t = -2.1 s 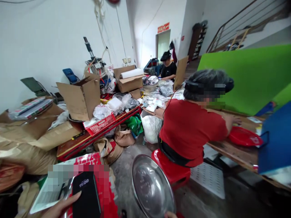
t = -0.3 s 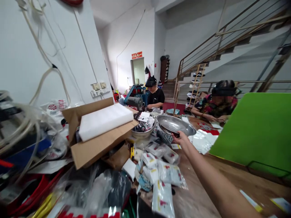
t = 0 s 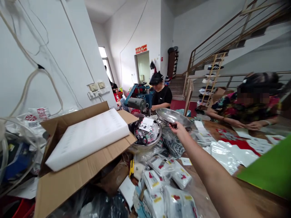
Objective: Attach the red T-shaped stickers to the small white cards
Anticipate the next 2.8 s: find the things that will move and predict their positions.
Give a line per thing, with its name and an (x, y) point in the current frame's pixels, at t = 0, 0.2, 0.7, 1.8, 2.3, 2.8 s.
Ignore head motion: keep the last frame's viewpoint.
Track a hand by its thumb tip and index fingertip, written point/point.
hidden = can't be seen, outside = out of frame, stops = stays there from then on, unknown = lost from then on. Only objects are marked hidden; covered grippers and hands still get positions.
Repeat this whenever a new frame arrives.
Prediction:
shallow steel bowl: (173, 117) (168, 117) (164, 118) stops
stack of red sticker sheets: hidden hidden (134, 208) (142, 194) hidden hidden
black smartphone: hidden hidden outside (157, 182) (171, 194) (168, 191)
right hand: (175, 119)/(174, 120) (168, 117)/(167, 118) (166, 133)/(167, 134) (156, 199)/(160, 186) (168, 211)/(176, 197) (167, 208)/(175, 189)

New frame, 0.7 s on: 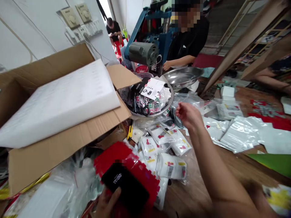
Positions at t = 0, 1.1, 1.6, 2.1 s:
stack of red sticker sheets: (125, 173) (138, 155) hidden hidden
black smartphone: (125, 185) (154, 152) (166, 161) (164, 157)
left hand: (123, 182)/(118, 172) (137, 153)/(136, 148) unknown
right hand: (179, 103)/(179, 104) (149, 168)/(156, 155) (160, 173)/(170, 163) (160, 169)/(171, 157)

